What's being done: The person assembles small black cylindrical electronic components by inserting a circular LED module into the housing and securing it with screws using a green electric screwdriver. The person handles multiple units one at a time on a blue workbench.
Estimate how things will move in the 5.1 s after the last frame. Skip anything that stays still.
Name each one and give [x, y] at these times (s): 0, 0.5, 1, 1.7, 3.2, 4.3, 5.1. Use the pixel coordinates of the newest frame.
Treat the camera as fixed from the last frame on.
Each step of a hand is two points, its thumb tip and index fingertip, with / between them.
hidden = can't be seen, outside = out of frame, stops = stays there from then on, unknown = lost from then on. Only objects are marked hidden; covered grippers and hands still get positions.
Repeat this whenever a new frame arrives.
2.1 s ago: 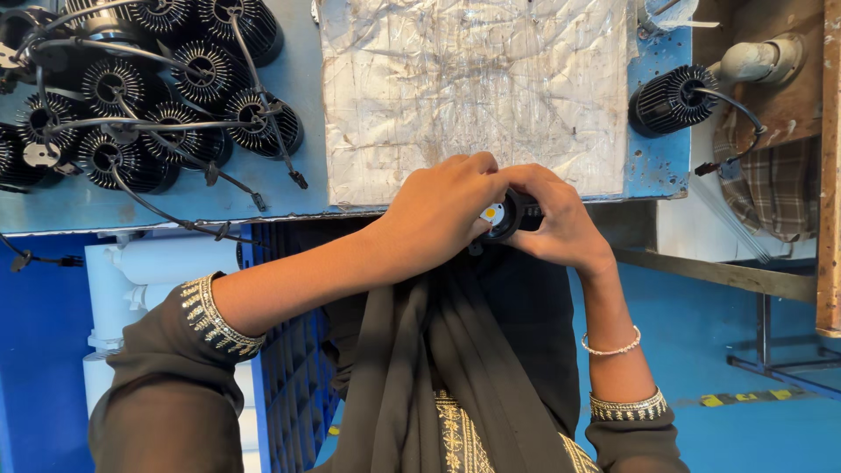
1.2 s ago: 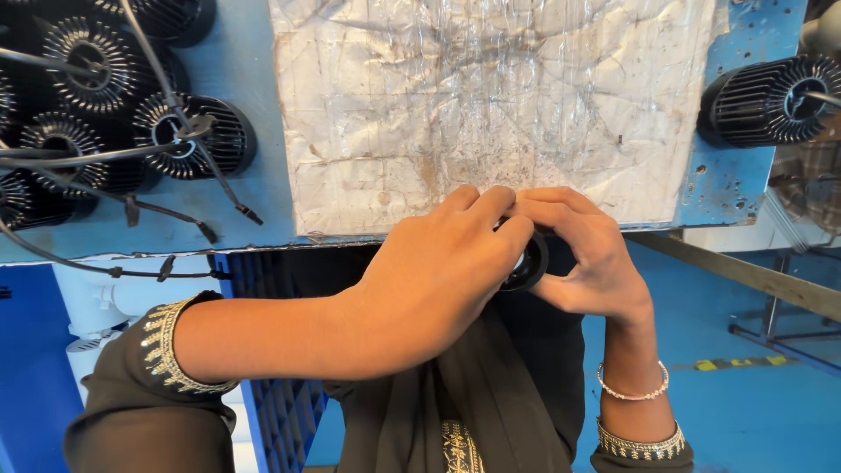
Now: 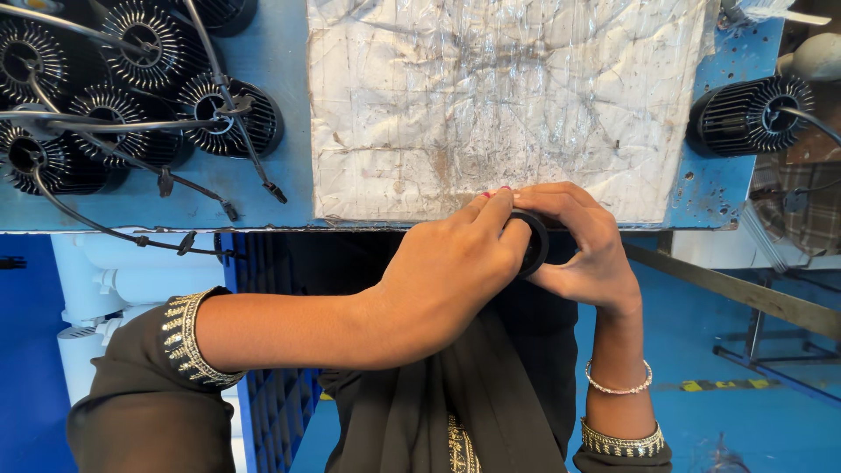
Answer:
black cylindrical LED housing with cable: [528, 243] [528, 245] [519, 253] [516, 257] [478, 462] outside [475, 452]
left hand: [486, 262]/[495, 239] [499, 264]/[505, 245] [506, 287]/[513, 244] [509, 299]/[518, 263] outside/[474, 468] outside outside/[475, 459]
right hand: [514, 256]/[519, 200] [510, 262]/[518, 205] [506, 268]/[518, 208] [515, 271]/[520, 212] [477, 457]/[490, 407] [490, 463]/[502, 425] [481, 448]/[492, 406]

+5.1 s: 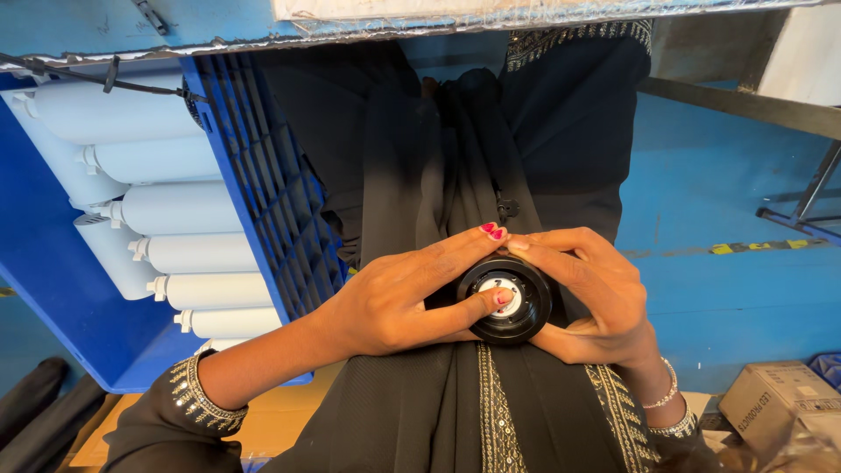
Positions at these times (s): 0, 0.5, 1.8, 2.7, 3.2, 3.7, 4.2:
black cylindrical LED housing with cable: [503, 298] [512, 292] [513, 270] [528, 233] [672, 147] outside outside
left hand: [484, 329]/[503, 295] [493, 332]/[515, 291] [491, 313]/[519, 271] [507, 277]/[496, 177] [490, 179]/[509, 109] [515, 34]/[528, 3] outside
right hand: [510, 307]/[521, 243] [506, 312]/[516, 266] [505, 296]/[522, 254] [499, 266]/[563, 209] [549, 175]/[813, 80] [616, 7]/outside [475, 15]/outside

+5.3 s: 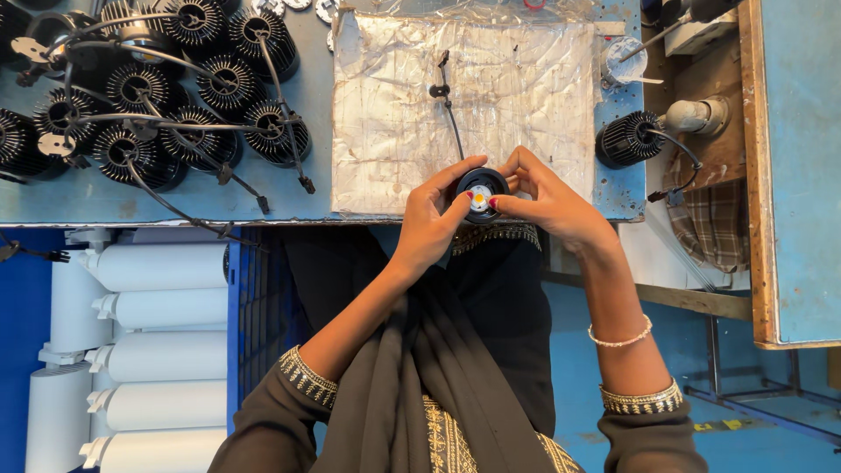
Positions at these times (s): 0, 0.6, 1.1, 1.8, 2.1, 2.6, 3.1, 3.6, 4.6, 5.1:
left hand: [470, 197]/[482, 162] [469, 205]/[484, 185] [484, 197]/[480, 183] [471, 186]/[481, 169] [473, 187]/[484, 168] [476, 191]/[486, 165] [469, 193]/[481, 168] [465, 187]/[483, 171] [470, 214]/[492, 189] [467, 215]/[482, 175]
right hand: [495, 204]/[502, 186] [493, 208]/[500, 187] [497, 204]/[500, 180] [484, 220]/[499, 174] [484, 217]/[498, 184] [487, 220]/[494, 184] [485, 220]/[496, 186] [466, 216]/[500, 172] [479, 228]/[487, 187] [477, 226]/[482, 178]

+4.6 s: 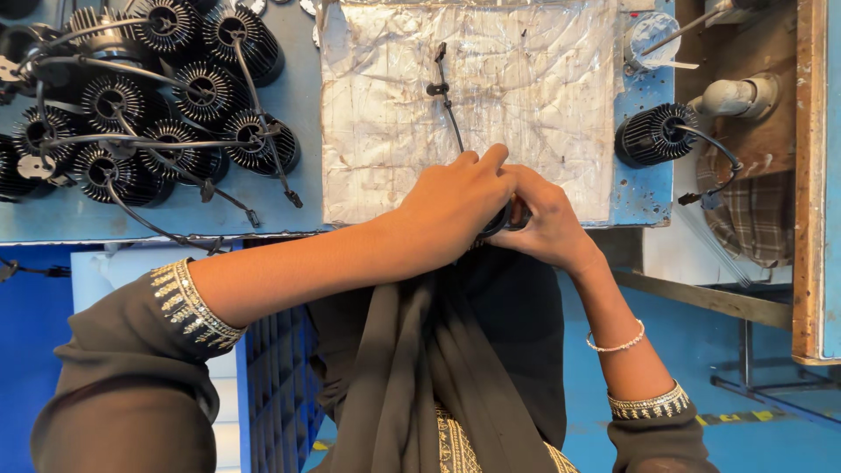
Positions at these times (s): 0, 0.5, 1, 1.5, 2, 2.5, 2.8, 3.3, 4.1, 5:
left hand: [473, 226]/[498, 199] [470, 226]/[486, 183] [469, 216]/[488, 186] [472, 216]/[484, 189] [471, 223]/[487, 194] [490, 221]/[494, 192] [489, 219]/[494, 193] [490, 217]/[489, 196] [487, 221]/[504, 197] [480, 204]/[491, 189]
right hand: [484, 236]/[493, 192] [482, 235]/[487, 183] [479, 233]/[485, 183] [483, 234]/[486, 182] [483, 237]/[489, 178] [499, 243]/[498, 219] [497, 246]/[492, 221] [495, 244]/[498, 220] [477, 237]/[511, 195] [540, 144]/[532, 134]

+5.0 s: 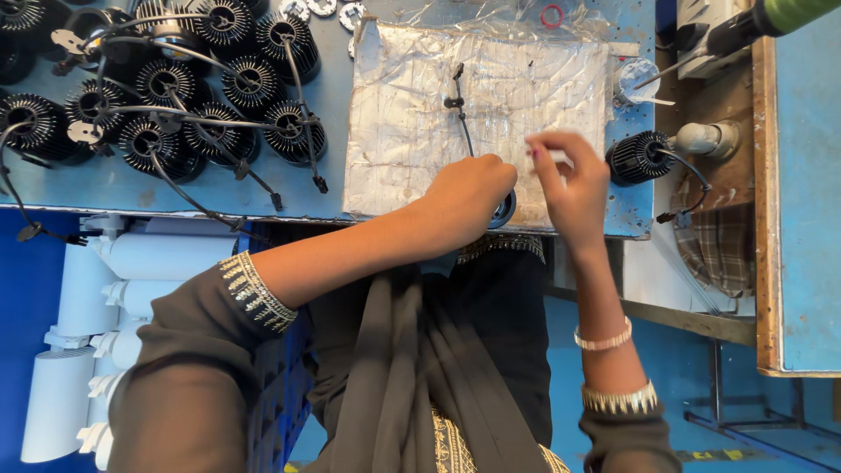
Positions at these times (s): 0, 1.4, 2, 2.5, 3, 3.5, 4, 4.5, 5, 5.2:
green electric screwdriver: [788, 13] [788, 13] [788, 13] [788, 13] outside [801, 239] [705, 274] [673, 267] stops
left hand: [484, 201]/[494, 189] [506, 197]/[503, 177] [504, 198]/[499, 189] [498, 186]/[502, 172] [489, 180]/[497, 170] [486, 179]/[493, 167] [494, 176]/[500, 166] stops
right hand: [538, 150]/[532, 143] [506, 216]/[508, 204] [497, 212]/[506, 200] [608, 126]/[618, 119] outside outside/[803, 157] [819, 291]/[656, 170] [812, 294]/[646, 173] [790, 294]/[644, 170] [764, 302]/[630, 173]

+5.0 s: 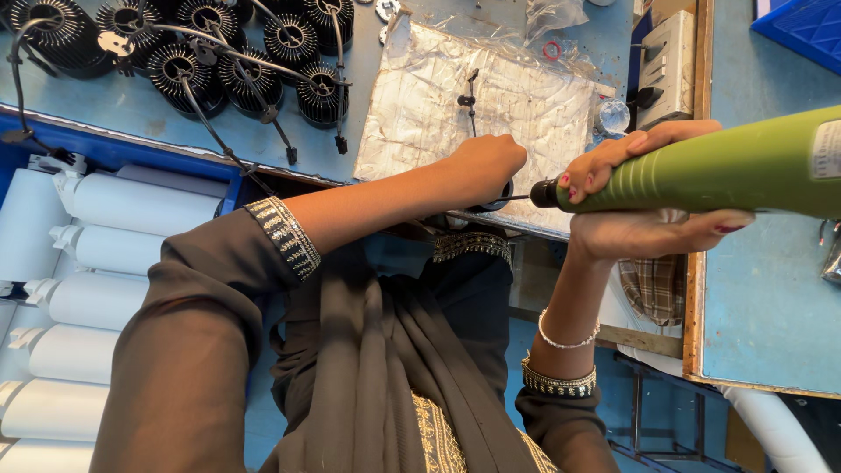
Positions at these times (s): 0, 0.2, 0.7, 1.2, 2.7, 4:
green electric screwdriver: [716, 167] [724, 169] [755, 180] [769, 191] [697, 123] [717, 136]
left hand: [496, 177]/[501, 170] [498, 177]/[504, 170] [495, 178]/[503, 172] [478, 211]/[493, 179] [473, 217]/[488, 189] [472, 218]/[484, 193]
right hand: [762, 233]/[653, 150] [743, 241]/[641, 153] [738, 239]/[640, 154] [746, 233]/[634, 154] [738, 220]/[634, 144] [744, 229]/[623, 153]

